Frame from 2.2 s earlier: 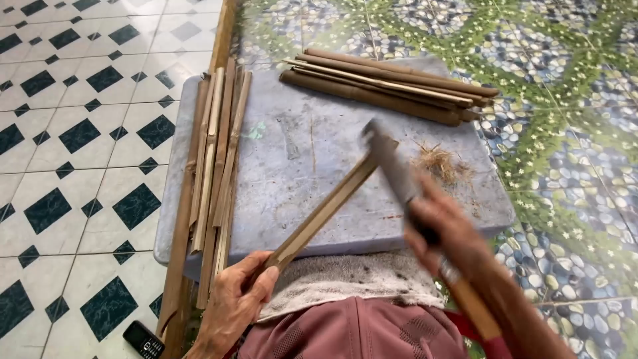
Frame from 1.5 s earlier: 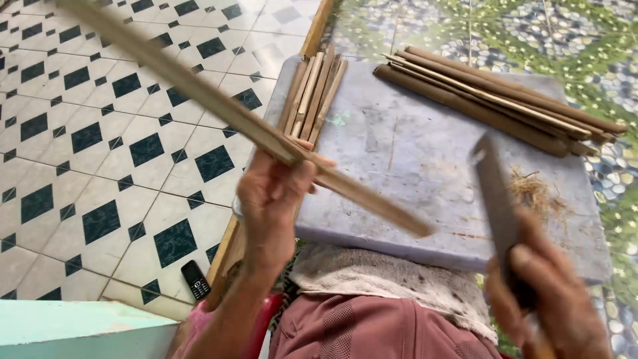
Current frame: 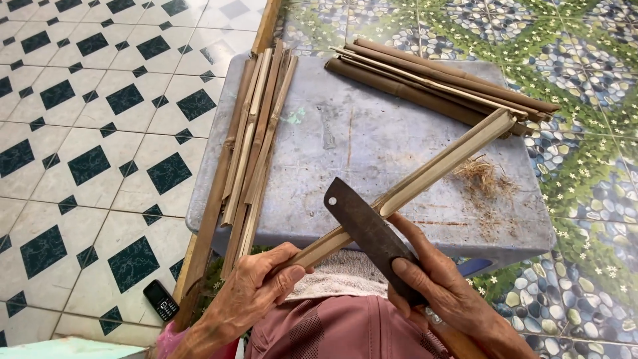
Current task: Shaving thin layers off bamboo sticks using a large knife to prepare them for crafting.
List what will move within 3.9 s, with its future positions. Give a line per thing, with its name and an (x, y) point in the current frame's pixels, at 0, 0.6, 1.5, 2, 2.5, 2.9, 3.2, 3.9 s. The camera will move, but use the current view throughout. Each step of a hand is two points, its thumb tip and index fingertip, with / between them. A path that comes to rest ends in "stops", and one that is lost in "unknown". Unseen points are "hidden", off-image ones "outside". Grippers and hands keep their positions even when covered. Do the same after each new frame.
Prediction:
large knife with wooden handle: (401, 273) (424, 256) (449, 236) (504, 218) (444, 239) (447, 252) (482, 230) (446, 242)
split bamboo strip: (379, 209) (370, 222) (337, 219) (313, 237) (320, 226) (319, 220) (383, 219) (318, 251)
left hand: (305, 269)/(310, 274) (298, 275)/(296, 281) (315, 255)/(311, 216) (296, 274)/(293, 235) (303, 244)/(300, 224) (292, 236)/(305, 210) (322, 272)/(322, 241) (321, 261)/(330, 246)
right hand: (399, 265)/(388, 215) (421, 249)/(414, 198) (448, 228)/(450, 172) (501, 197)/(502, 153) (441, 228)/(432, 182) (439, 238)/(419, 195) (471, 210)/(467, 190) (436, 222)/(427, 174)

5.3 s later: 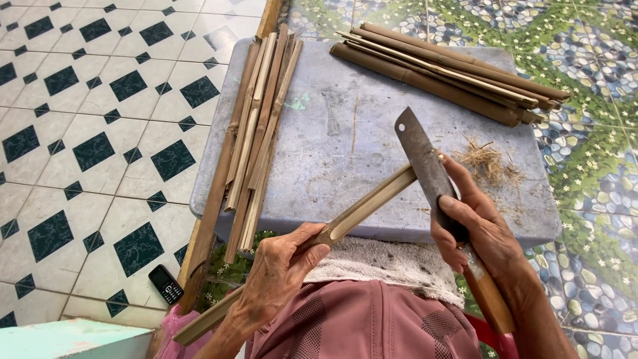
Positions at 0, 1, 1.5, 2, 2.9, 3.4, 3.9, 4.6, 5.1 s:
large knife with wooden handle: (449, 217) (519, 201) (410, 269) (416, 262) (407, 262) (414, 257) (405, 270) (433, 224) (438, 229)
split bamboo strip: (319, 239) (296, 217) (334, 215) (324, 216) (324, 226) (325, 225) (328, 226) (324, 219) (328, 224)
left hand: (328, 249)/(331, 229) (315, 218)/(307, 201) (344, 222)/(345, 198) (334, 222)/(332, 198) (344, 235)/(342, 203) (343, 236)/(339, 203) (346, 240)/(346, 205) (335, 233)/(334, 207) (341, 235)/(340, 209)
right hand: (444, 201)/(437, 154) (512, 173)/(515, 138) (397, 245)/(382, 202) (408, 242)/(396, 199) (395, 239)/(383, 199) (408, 238)/(400, 196) (392, 246)/(381, 199) (430, 206)/(423, 171) (436, 206)/(430, 170)

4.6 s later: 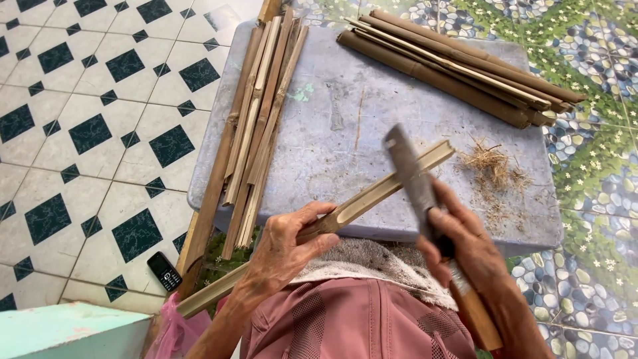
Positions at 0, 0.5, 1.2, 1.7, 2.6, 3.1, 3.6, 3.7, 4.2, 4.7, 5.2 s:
large knife with wooden handle: (437, 233) (441, 238) (477, 234) (456, 225) (447, 236) (413, 261) (434, 258) (473, 229) (417, 252) (407, 254) (422, 257)
split bamboo strip: (325, 224) (329, 229) (331, 226) (387, 188) (390, 192) (386, 185) (401, 181) (398, 182) (360, 202) (356, 206) (362, 205)
left hand: (336, 239)/(336, 212) (342, 241)/(342, 214) (345, 239)/(343, 211) (321, 227)/(321, 205) (323, 227)/(319, 212) (328, 224)/(331, 203) (324, 227)/(332, 205) (322, 227)/(330, 205) (333, 229)/(335, 221) (326, 228)/(328, 218) (330, 232)/(328, 213)
right hand: (435, 216)/(428, 177) (440, 216)/(436, 177) (473, 208)/(461, 167) (456, 193)/(449, 159) (446, 213)/(448, 176) (399, 241)/(390, 197) (428, 238)/(413, 191) (470, 202)/(453, 170) (414, 229)/(407, 186) (403, 233)/(392, 194) (410, 236)/(393, 194)

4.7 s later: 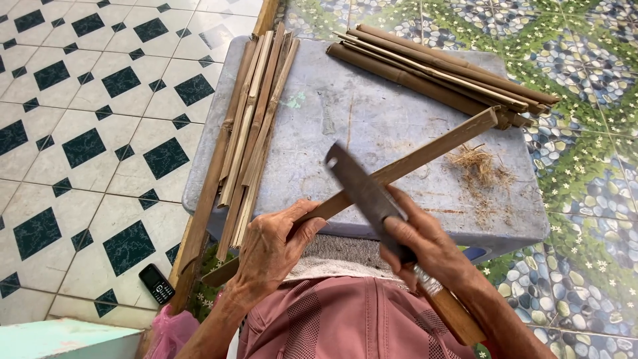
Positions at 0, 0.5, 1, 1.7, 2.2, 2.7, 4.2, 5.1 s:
large knife with wooden handle: (399, 241) (413, 242) (499, 195) (461, 199) (482, 245) (411, 251) (424, 233) (512, 184)
split bamboo strip: (349, 197) (355, 197) (354, 196) (339, 175) (323, 165) (357, 188) (357, 201) (352, 210)
left hand: (321, 218)/(321, 210) (325, 223)/(322, 206) (319, 223)/(316, 202) (306, 212)/(315, 192) (305, 206)/(305, 188) (323, 219)/(334, 197) (332, 230)/(341, 205) (322, 237)/(334, 214)
right hand: (394, 220)/(382, 186) (400, 221)/(383, 185) (500, 173)/(483, 140) (461, 178)/(451, 147) (473, 216)/(464, 206) (396, 234)/(386, 240) (416, 218)/(404, 226) (511, 171)/(496, 181)

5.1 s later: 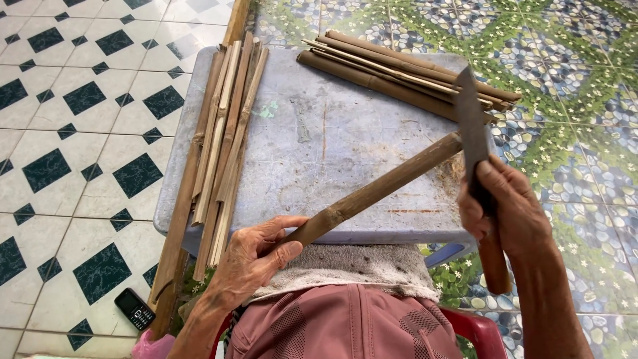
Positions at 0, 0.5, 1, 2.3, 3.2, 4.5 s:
large knife with wooden handle: (480, 182) (452, 224) (425, 231) (422, 220) (478, 195) (465, 205)
split bamboo strip: (329, 217) (233, 126) (289, 192) (327, 227) (326, 232) (299, 237)
left hand: (300, 247)/(311, 222) (276, 169)/(273, 141) (299, 208)/(316, 178) (297, 271)/(308, 228) (280, 279)/(295, 243) (281, 264)/(286, 235)
right hand: (479, 169)/(465, 179) (451, 223)/(415, 194) (425, 223)/(420, 189) (417, 206)/(401, 166) (479, 180)/(496, 113) (464, 184)/(450, 157)

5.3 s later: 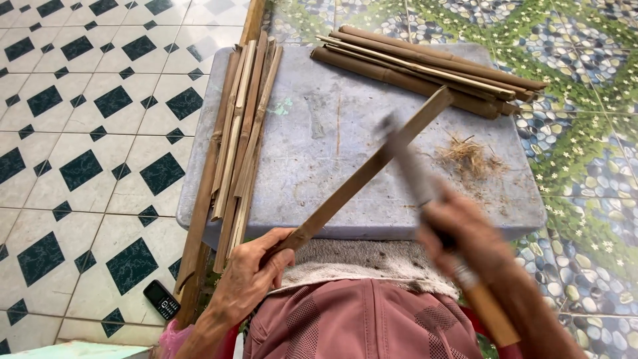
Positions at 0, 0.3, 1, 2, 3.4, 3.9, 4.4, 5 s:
large knife with wooden handle: (441, 227) (413, 232) (436, 216) (459, 209) (514, 212) (521, 214) (414, 238) (495, 201)
split bamboo strip: (304, 232) (306, 238) (298, 250) (301, 246) (395, 180) (396, 174) (387, 177) (343, 201)
left hand: (291, 255)/(297, 229) (291, 261)/(295, 239) (282, 272)/(288, 248) (291, 274)/(294, 236) unknown
right hand: (422, 207)/(417, 201) (404, 223)/(394, 175) (429, 205)/(435, 161) (451, 196)/(440, 155) (510, 200)/(508, 168) (518, 194)/(520, 160) (406, 219)/(398, 171) (493, 180)/(509, 123)

